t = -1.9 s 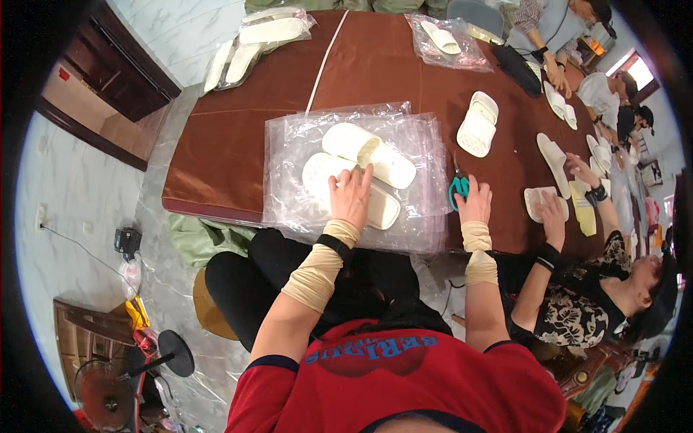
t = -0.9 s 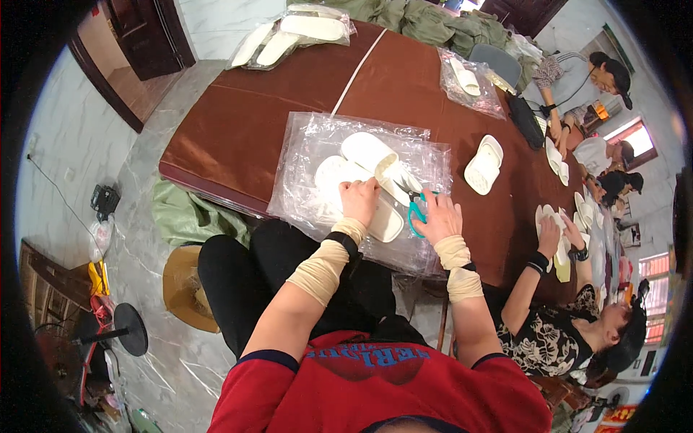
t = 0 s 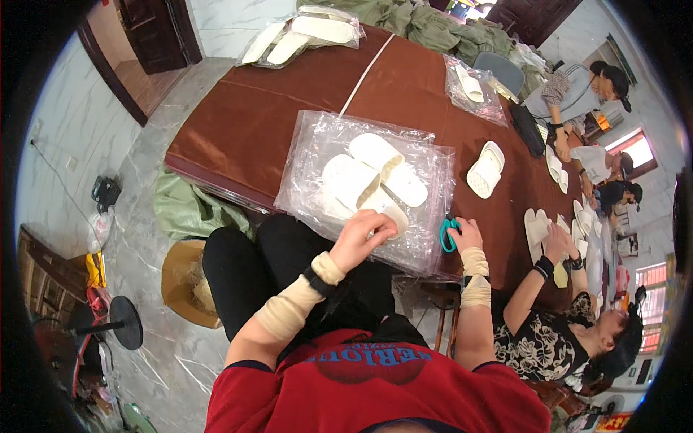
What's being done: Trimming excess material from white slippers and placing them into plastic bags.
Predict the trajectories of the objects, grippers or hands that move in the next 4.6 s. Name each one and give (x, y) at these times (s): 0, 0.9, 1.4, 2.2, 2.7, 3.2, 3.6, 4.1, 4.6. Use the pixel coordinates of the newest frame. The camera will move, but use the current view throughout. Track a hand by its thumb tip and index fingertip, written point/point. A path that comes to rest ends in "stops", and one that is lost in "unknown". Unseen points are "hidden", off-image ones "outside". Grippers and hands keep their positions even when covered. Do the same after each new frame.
white slipper: (388, 169) (383, 148) (404, 226) (518, 165) hidden hidden hidden hidden hidden
white slipper: (364, 194) (364, 194) (361, 190) (509, 189) hidden hidden hidden hidden hidden
clear plastic bag: (274, 45) (274, 45) (274, 45) (274, 45) (274, 45) (277, 43) (332, 58) (461, 93) (366, 143)
pair of white slippers: (275, 45) (275, 45) (275, 45) (275, 45) (275, 45) (275, 45) (331, 75) (453, 109) (353, 142)
left hand: (389, 230)/(387, 228) (339, 201)/(335, 171) (338, 204)/(336, 176) (315, 183)/(317, 165) (310, 182)/(313, 160) (317, 179)/(319, 155) (315, 177)/(315, 156) (314, 173)/(314, 152) (280, 138)/(281, 125)
right hand: (452, 227)/(459, 218) (412, 149)/(396, 145) (415, 235)/(413, 221) (515, 174)/(519, 166) (328, 83)/(325, 76) (288, 69)/(283, 60) (354, 11)/(354, 7) (491, 29)/(487, 35) (433, 154)/(430, 152)

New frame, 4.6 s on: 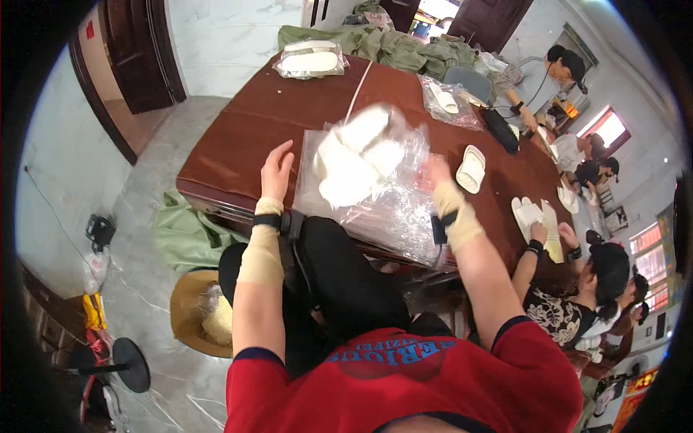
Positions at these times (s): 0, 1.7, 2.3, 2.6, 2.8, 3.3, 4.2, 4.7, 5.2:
clear plastic bag: (366, 157) (375, 185) (374, 191) (377, 196) (374, 192) (370, 195) (360, 192) (366, 189) (360, 193)
pair of white slippers: (355, 157) (370, 186) (370, 186) (370, 186) (370, 186) (367, 189) (352, 192) (364, 175) (414, 195)
left hand: (294, 157)/(292, 145) (314, 171)/(313, 155) (314, 176)/(315, 170) (313, 175)/(314, 169) (311, 175)/(314, 169) (307, 164)/(311, 164) (317, 170)/(317, 163) (312, 160)/(313, 159) (315, 179)/(316, 161)
right hand: (424, 158)/(421, 157) (435, 194)/(440, 188) (434, 201)/(435, 201) (446, 206)/(449, 199) (426, 203)/(422, 196) (399, 200)/(401, 182) (381, 190)/(385, 180) (387, 182)/(386, 165) (439, 189)/(440, 176)

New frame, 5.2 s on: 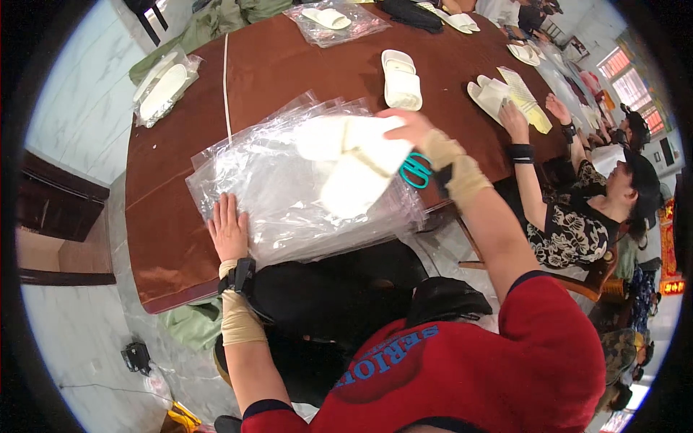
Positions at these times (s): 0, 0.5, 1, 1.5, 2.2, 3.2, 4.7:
pair of white slippers: (355, 157) (294, 175) (420, 50) (441, 65) stops
clear plastic bag: (166, 91) (166, 91) (166, 91) (166, 91) (182, 96) (296, 195) (299, 194)
pair of white slippers: (163, 91) (163, 91) (163, 91) (163, 91) (180, 98) (308, 172) (288, 182)
right hand: (380, 140)/(373, 119) (338, 155)/(335, 136) (438, 82)/(432, 80) (218, 94)/(217, 98) (207, 56)/(213, 62) (329, 244)/(315, 225) (292, 183)/(286, 173)

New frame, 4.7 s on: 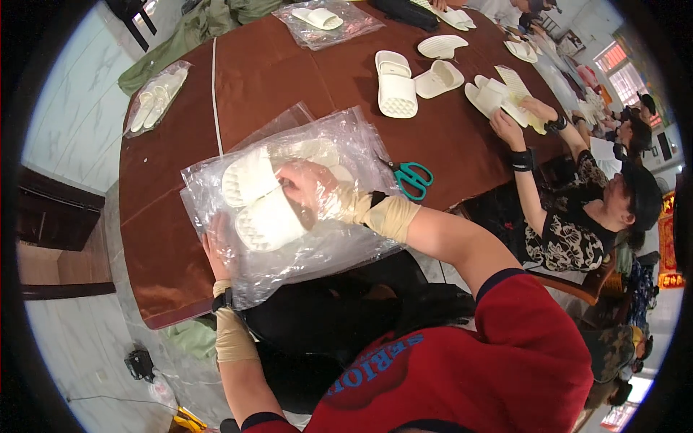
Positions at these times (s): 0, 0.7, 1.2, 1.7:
clear plastic bag: (292, 206) (272, 228) (294, 257) (294, 257)
pair of white slippers: (281, 192) (313, 201) (293, 162) (236, 225)
right hand: (286, 190)/(280, 180) (325, 190)/(319, 184) (318, 158)/(312, 135) (250, 220)/(252, 213)

